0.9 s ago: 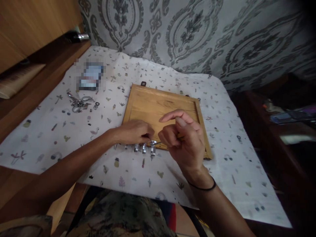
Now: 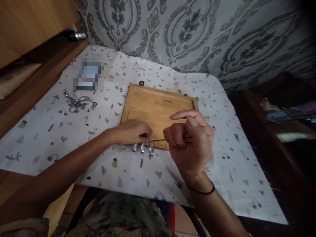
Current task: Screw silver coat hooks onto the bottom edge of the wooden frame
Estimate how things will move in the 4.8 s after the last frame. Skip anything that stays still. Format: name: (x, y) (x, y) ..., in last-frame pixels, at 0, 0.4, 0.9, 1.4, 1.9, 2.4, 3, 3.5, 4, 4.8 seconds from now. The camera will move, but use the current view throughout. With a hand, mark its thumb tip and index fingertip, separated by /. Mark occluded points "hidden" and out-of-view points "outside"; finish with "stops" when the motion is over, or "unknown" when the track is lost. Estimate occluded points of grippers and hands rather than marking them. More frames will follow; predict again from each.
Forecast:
yellow and black screwdriver: (187, 137) (184, 136) (183, 132) (177, 138) (179, 131) (173, 132) (173, 131) (174, 132) hidden hidden
left hand: (146, 140)/(146, 142) (146, 140)/(147, 142) (146, 139)/(147, 142) (147, 140)/(147, 143) (150, 136)/(149, 137) (175, 86)/(185, 84) (165, 71)/(186, 77) (193, 100)/(185, 110) unknown
right hand: (187, 113)/(174, 119) (182, 112)/(171, 119) (190, 107)/(170, 120) (189, 113)/(168, 120) (184, 112)/(162, 124) (181, 112)/(174, 87) (200, 126)/(169, 93) (174, 132)/(159, 130) (159, 141)/(154, 142) (162, 147)/(158, 150)

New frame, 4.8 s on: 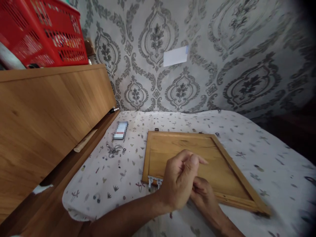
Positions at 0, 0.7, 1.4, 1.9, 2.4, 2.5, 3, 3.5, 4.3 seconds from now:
yellow and black screwdriver: hidden hidden hidden hidden (180, 172) (180, 174) hidden hidden (183, 178)
left hand: (199, 153)/(209, 167) (205, 155)/(214, 173) (212, 159)/(217, 180) (204, 156)/(213, 172) (186, 141)/(194, 155) (183, 140)/(191, 155) (204, 155)/(204, 179) (205, 153)/(199, 179) (198, 155)/(199, 163)
right hand: (174, 184)/(177, 191) (174, 186)/(175, 191) (176, 184)/(177, 190) (176, 185)/(176, 189) (176, 180)/(173, 181) (175, 180)/(171, 180) (177, 181)/(177, 186) (173, 182)/(172, 189) (174, 179)/(174, 188)

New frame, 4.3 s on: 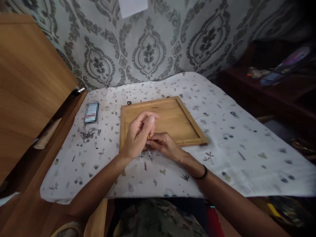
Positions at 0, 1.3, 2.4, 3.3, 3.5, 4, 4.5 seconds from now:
yellow and black screwdriver: (149, 138) (148, 137) (148, 134) (153, 130) (154, 131) (154, 133) (147, 132)
left hand: (155, 112)/(159, 120) (161, 108)/(161, 117) (163, 119)/(153, 126) (160, 124)/(156, 123) (163, 126)/(157, 126) (165, 126)/(163, 123) (153, 126)/(150, 129)
right hand: (143, 141)/(145, 148) (152, 138)/(148, 143) (150, 144)/(148, 149) (155, 144)/(154, 148) (155, 144)/(155, 149) (152, 143)/(151, 149) (149, 144)/(148, 149)

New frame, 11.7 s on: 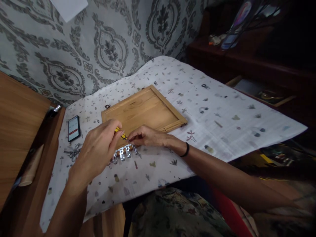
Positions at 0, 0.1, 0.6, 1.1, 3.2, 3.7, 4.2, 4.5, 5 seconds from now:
right hand: (128, 145)/(128, 148) (128, 145)/(128, 148) (129, 145)/(129, 148) (128, 144)/(128, 148) (128, 144)/(131, 149) (124, 133)/(120, 134) (118, 136)/(117, 138) (116, 138)/(120, 139) (106, 117)/(99, 112)

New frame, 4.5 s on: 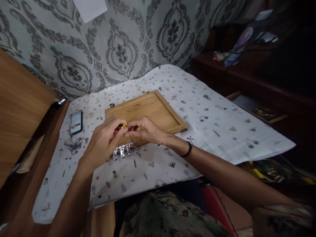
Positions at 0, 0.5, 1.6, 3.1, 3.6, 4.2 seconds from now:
yellow and black screwdriver: (127, 132) (128, 133) (123, 137) (131, 140) (130, 139) (129, 138)
left hand: (125, 127)/(127, 130) (124, 122)/(128, 126) (109, 106)/(120, 118) (127, 107)/(131, 119) (119, 111)/(131, 103) (109, 109)/(123, 99)
right hand: (121, 134)/(125, 136) (116, 113)/(109, 108) (138, 98)/(124, 113) (125, 96)/(112, 108) (128, 97)/(116, 99) (122, 105)/(110, 103)

